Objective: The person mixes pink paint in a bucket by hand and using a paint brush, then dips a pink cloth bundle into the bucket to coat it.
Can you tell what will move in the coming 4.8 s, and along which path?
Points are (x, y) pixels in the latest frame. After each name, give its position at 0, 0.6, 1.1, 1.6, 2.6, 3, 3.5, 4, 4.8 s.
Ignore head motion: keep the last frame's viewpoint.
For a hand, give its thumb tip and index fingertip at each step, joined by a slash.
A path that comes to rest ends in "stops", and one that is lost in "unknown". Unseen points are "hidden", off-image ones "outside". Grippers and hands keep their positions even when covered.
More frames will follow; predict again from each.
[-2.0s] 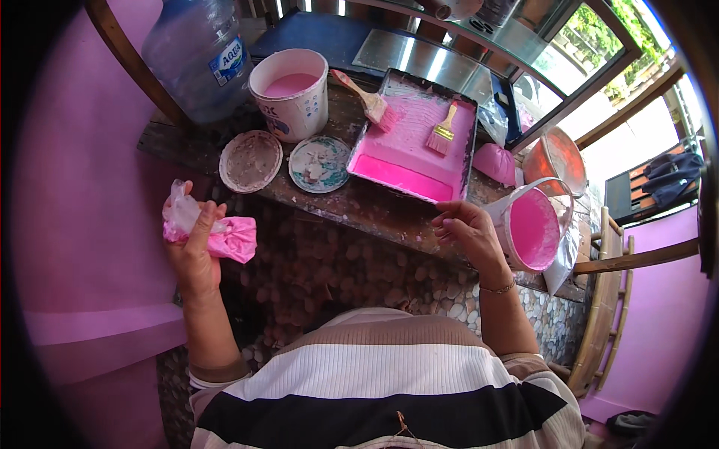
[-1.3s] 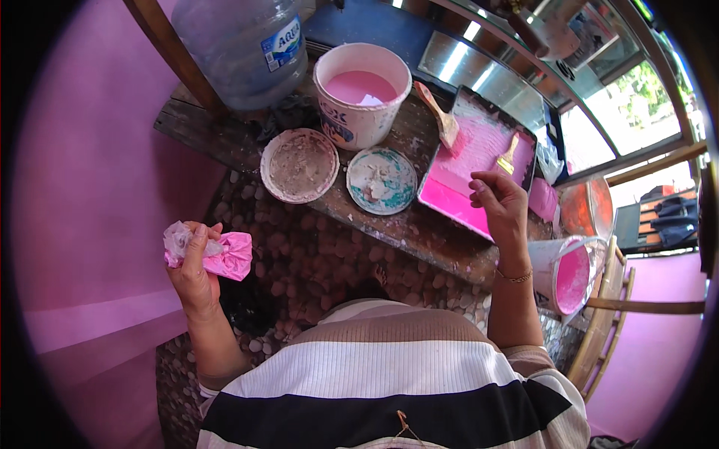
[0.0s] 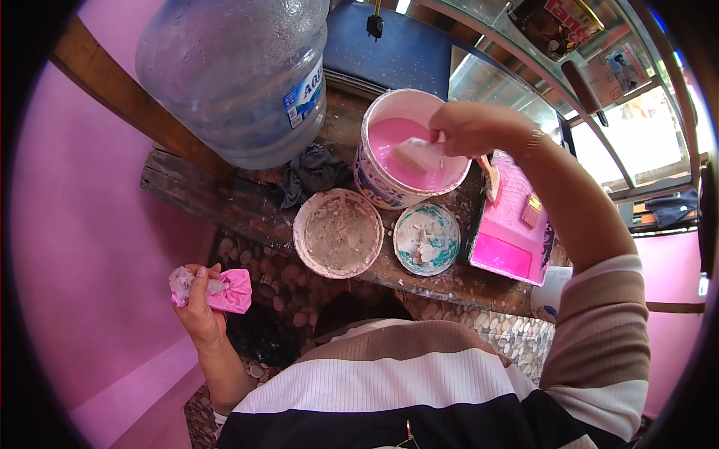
crumpled plastic bag of pink paint: (219, 290) (226, 265) (223, 266) (254, 248) (258, 258) (254, 246) (304, 302) (396, 366) (450, 367)
wide paint brush with orange-tipped handle: (492, 182) (492, 182) (492, 182) (492, 182) (545, 196) (597, 229) (625, 306) (615, 315) (618, 299)
small flat paint-covered stirrer: (418, 154) (438, 142) (417, 177) (417, 177) (417, 177) (417, 177) hidden hidden hidden
left hand: (200, 272)/(198, 270) (210, 245)/(208, 246) (199, 245)/(198, 242) (226, 221)/(226, 222) (231, 229)/(230, 230) (225, 217)/(225, 217) (262, 289)/(273, 295) (374, 367)/(382, 369) (443, 365)/(445, 367)
right hand: (447, 151)/(442, 144) (482, 148)/(468, 143) (495, 136)/(487, 145) (530, 176)/(524, 170) (588, 190)/(576, 187) (638, 257)/(635, 246) (643, 305)/(640, 304) (629, 325)/(630, 318) (647, 308)/(640, 302)

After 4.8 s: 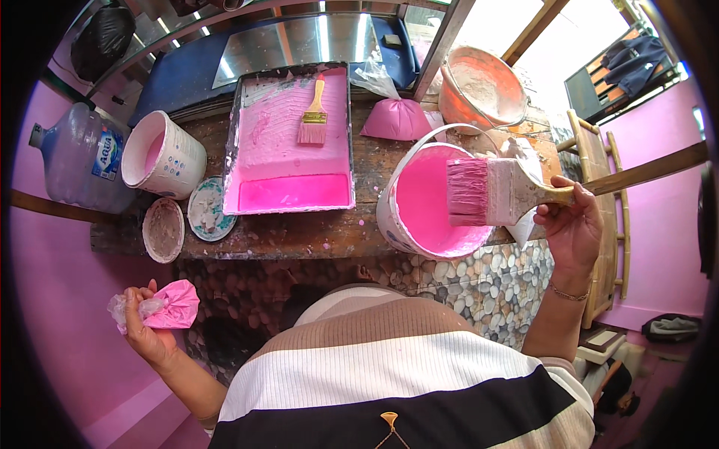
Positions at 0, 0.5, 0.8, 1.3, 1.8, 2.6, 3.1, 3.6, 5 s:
crumpled plastic bag of pink paint: (164, 306) (170, 307) (174, 309) (173, 318) (175, 308) stops
wide paint brush with orange-tipped handle: (509, 192) (480, 204) (426, 188) (415, 207) (420, 214) (434, 195) (427, 192) (422, 190) (432, 219)
left hand: (127, 293)/(137, 298) (133, 294)/(141, 296) (137, 296)/(145, 300) (136, 307)/(146, 314) (139, 297)/(148, 303) unknown
right hand: (584, 189)/(559, 181) (531, 207)/(517, 194) (450, 200)/(443, 187) (421, 211)/(425, 207) (428, 211)/(431, 205) (441, 189)/(449, 185) (443, 189)/(442, 182) (437, 189)/(437, 182) (445, 210)/(446, 205)

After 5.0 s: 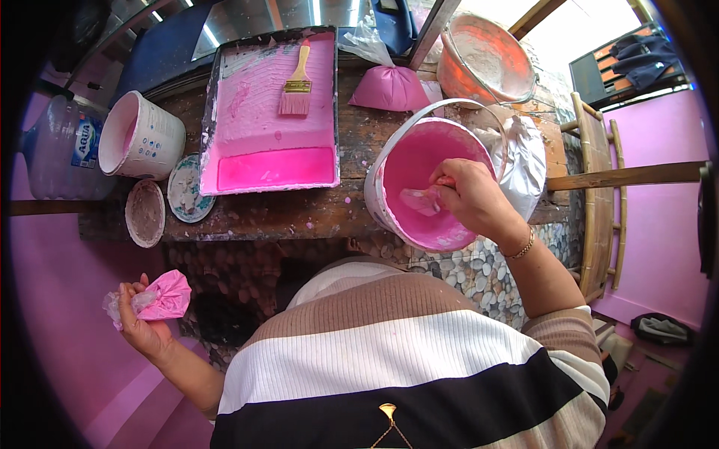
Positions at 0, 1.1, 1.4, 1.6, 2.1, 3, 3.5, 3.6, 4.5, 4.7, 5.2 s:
crumpled plastic bag of pink paint: (157, 297) (161, 280) (164, 283) (168, 291) (170, 302) (264, 294) (322, 283) (337, 279) (483, 189) (485, 182) (463, 186)
wide paint brush with orange-tipped handle: (427, 198) (512, 177) (556, 179) (546, 176) (450, 166) (425, 189) (447, 175) (449, 175) hidden hidden hidden
left hand: (120, 287)/(130, 294) (123, 267)/(131, 269) (127, 269)/(135, 274) (131, 276)/(140, 281) (136, 284)/(143, 292) (218, 274)/(229, 279) (201, 231)/(250, 215) (212, 222)/(264, 213) (445, 130)/(467, 128) (490, 161)/(491, 136) (506, 185)/(529, 173)
right hand: (442, 188)/(442, 182) (583, 199)/(581, 181) (627, 225)/(628, 203) (622, 231)/(623, 208) (484, 172)/(484, 160) (449, 188)/(444, 180) (485, 174)/(459, 174) (485, 181)/(471, 175) (483, 226)/(472, 183) (507, 221)/(504, 199) (507, 182)/(509, 184)

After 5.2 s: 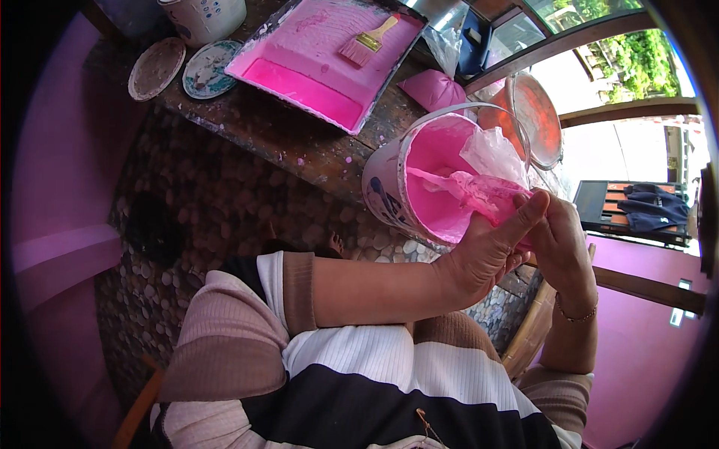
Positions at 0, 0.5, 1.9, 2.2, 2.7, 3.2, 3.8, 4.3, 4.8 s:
crumpled plastic bag of pink paint: (483, 185) (474, 185) (483, 217) (496, 232) (471, 169) (467, 173) (465, 196) (452, 155) (457, 169)
left hand: (531, 193)/(544, 205) (509, 188)/(527, 197) (465, 157)/(476, 176) (459, 142)/(475, 171) (502, 145)/(510, 163) (488, 142)/(495, 167) (482, 180)/(482, 179) (473, 162)/(477, 176) (474, 164)/(469, 188)
right hand: (525, 198)/(518, 210) (504, 217)/(504, 213) (489, 244)/(503, 232) (516, 262)/(522, 230) (487, 186)/(487, 166) (507, 223)/(502, 191) (493, 194)/(491, 190) (478, 184)/(480, 185) (465, 176)/(477, 178)

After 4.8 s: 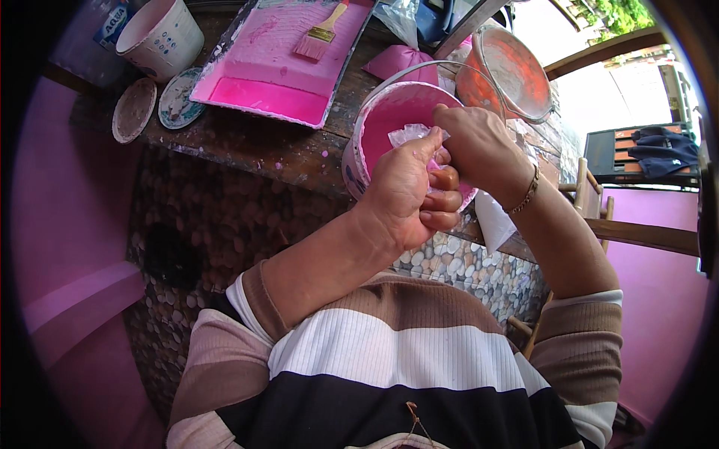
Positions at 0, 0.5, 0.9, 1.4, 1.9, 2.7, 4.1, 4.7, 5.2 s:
crumpled plastic bag of pink paint: (418, 139) (383, 125) (391, 129) (394, 129) (403, 133) (416, 130) (418, 126) (429, 131) (426, 131)
left hand: (437, 129)/(435, 157) (390, 80)/(423, 105) (401, 82)/(440, 115) (402, 82)/(444, 117) (411, 86)/(446, 123) (419, 81)/(455, 118) (424, 81)/(455, 114) stops
right hand: (440, 145)/(453, 145) (423, 147)/(427, 145) (432, 157)/(438, 157) (444, 159)/(447, 159) (428, 170)/(431, 163) (401, 162)/(410, 152) (423, 156)/(427, 147) (407, 161)/(414, 158) (406, 168)/(414, 158)

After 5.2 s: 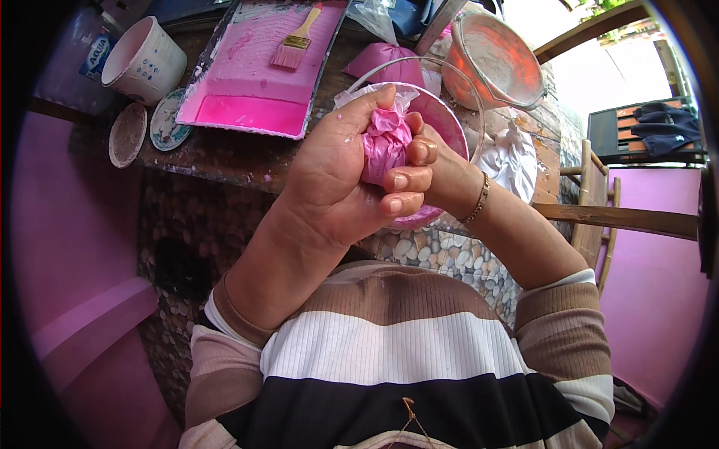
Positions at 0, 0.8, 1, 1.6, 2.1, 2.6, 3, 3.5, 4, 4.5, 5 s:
crumpled plastic bag of pink paint: (385, 138) (378, 144) (374, 144) (368, 160) (339, 185) (325, 205) (340, 202) (372, 190) (399, 196) (412, 223) (383, 221)
wide paint brush with orange-tipped handle: hidden hidden hidden (425, 163) (503, 146) (503, 142) (440, 169) (443, 173) (438, 176) (416, 162) (397, 191)
left hand: (381, 88)/(416, 118) (376, 93)/(417, 125) (375, 93)/(413, 126) (369, 107)/(407, 138) (352, 127)/(378, 167) (339, 150)/(354, 195) (356, 159)/(372, 199) (393, 166)/(382, 204) (432, 181)/(427, 201) (442, 216)/(453, 225) (410, 209)/(425, 223)
right hand: (381, 174)/(389, 162) (396, 148)/(401, 148) (391, 172)/(402, 168) (444, 163)/(450, 158) (575, 213)/(578, 188) (548, 240)/(561, 221) (475, 234)/(483, 219) (470, 243)/(479, 229) (467, 237)/(472, 218) (446, 242)/(453, 220) (430, 265)/(437, 239)

